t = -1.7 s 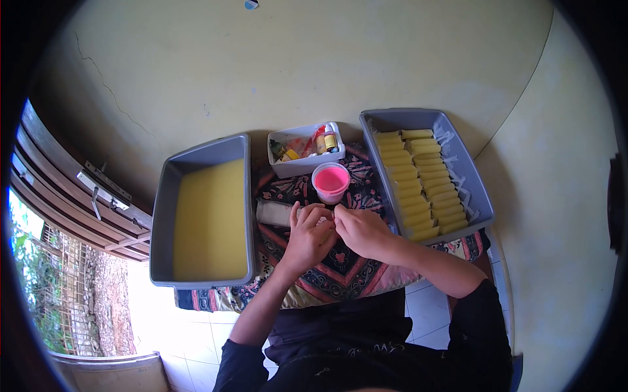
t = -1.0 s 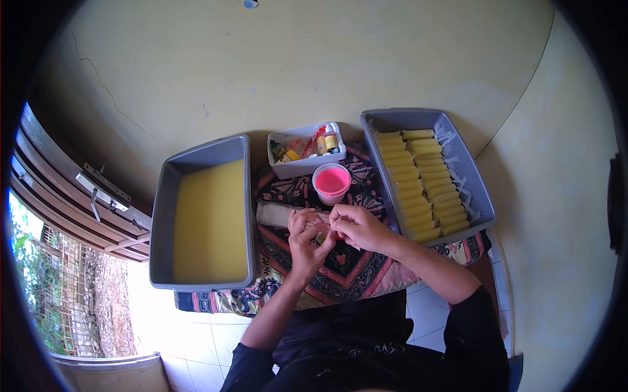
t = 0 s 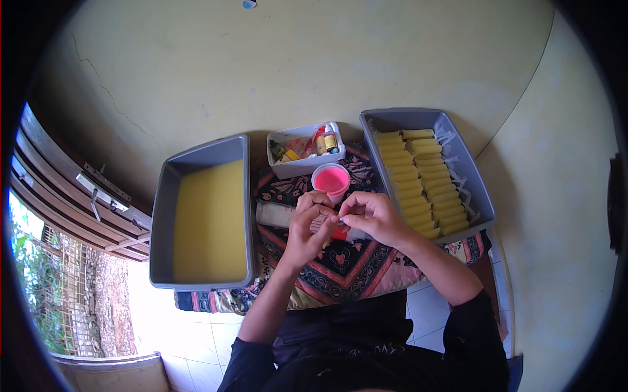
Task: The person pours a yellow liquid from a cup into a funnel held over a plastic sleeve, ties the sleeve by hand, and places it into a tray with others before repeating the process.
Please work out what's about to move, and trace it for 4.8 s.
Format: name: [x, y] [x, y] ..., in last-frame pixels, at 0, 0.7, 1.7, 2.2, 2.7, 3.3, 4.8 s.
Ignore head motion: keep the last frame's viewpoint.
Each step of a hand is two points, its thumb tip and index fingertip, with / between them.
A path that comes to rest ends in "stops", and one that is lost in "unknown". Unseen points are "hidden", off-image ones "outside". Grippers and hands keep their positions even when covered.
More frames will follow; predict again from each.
yellow-filled plastic sleeve: [331, 236] [338, 237] [336, 240] [347, 239] [337, 239] [339, 236] [341, 242]
left hand: [338, 218]/[334, 215] [340, 216]/[337, 211] [334, 222]/[333, 214] [336, 235]/[328, 227] [336, 227]/[329, 223] [340, 225]/[331, 220] [339, 224]/[338, 220]
right hand: [343, 220]/[343, 212] [349, 209]/[341, 195] [342, 211]/[345, 222] [350, 212]/[353, 223] [342, 217]/[341, 217] [343, 208]/[343, 214] [346, 201]/[348, 209]

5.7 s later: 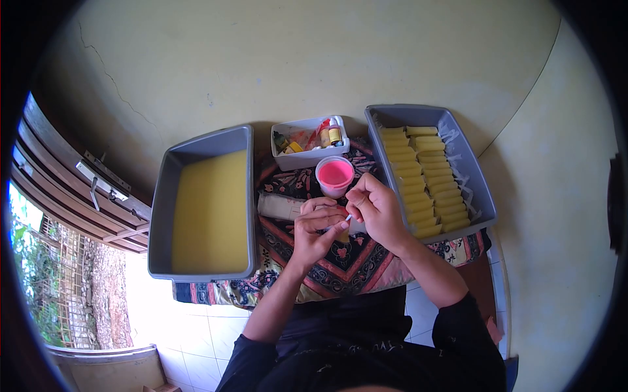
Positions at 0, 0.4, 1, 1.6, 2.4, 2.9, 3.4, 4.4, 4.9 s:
yellow-filled plastic sleeve: [343, 235] [343, 234] [338, 194] [361, 175] [437, 171] [445, 127] [437, 140] [432, 154] [433, 153]
left hand: [347, 223]/[346, 217] [347, 223]/[347, 218] [305, 177]/[313, 175] [331, 173]/[332, 169] [428, 163]/[422, 161] [440, 119]/[443, 125] [433, 130]/[437, 133] [422, 153]/[424, 153] [423, 158]/[425, 156]
right hand: [349, 188]/[353, 196] [354, 190]/[357, 193] [357, 212]/[351, 188] [392, 171]/[386, 162] [453, 173]/[455, 165] [448, 136]/[449, 125] [449, 138]/[453, 130] [441, 153]/[445, 151] [442, 156]/[445, 152]

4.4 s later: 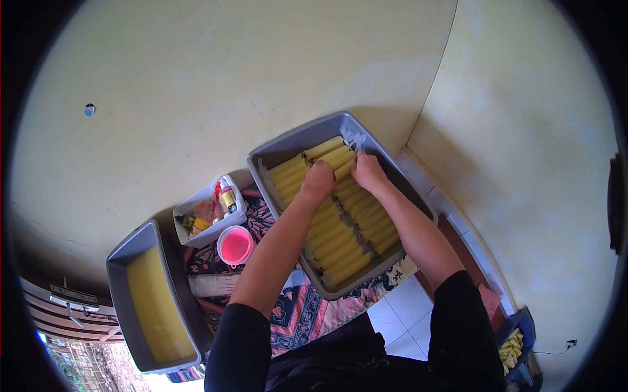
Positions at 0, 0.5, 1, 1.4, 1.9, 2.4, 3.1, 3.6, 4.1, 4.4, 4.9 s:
empty clear plastic sleeve: hidden hidden hidden hidden hidden hidden [256, 294] [242, 279] [222, 297] [216, 299] [225, 316]
left hand: [328, 176]/[331, 174] [331, 182]/[334, 177] [335, 182]/[336, 177] [280, 241]/[282, 232] [260, 294]/[258, 285] [271, 294]/[269, 283] [273, 283]/[270, 280] [262, 302]/[267, 274] [197, 284]/[203, 278] [182, 286]/[186, 280] [225, 316]/[217, 297]
right hand: [351, 165]/[357, 160] [352, 169]/[355, 163] [357, 167]/[361, 163] [302, 215]/[303, 210] [274, 295]/[264, 282] [297, 280]/[290, 268] [264, 286]/[269, 283] [277, 281]/[279, 282] [258, 317]/[262, 314] [262, 318]/[264, 312] [245, 319]/[236, 313]

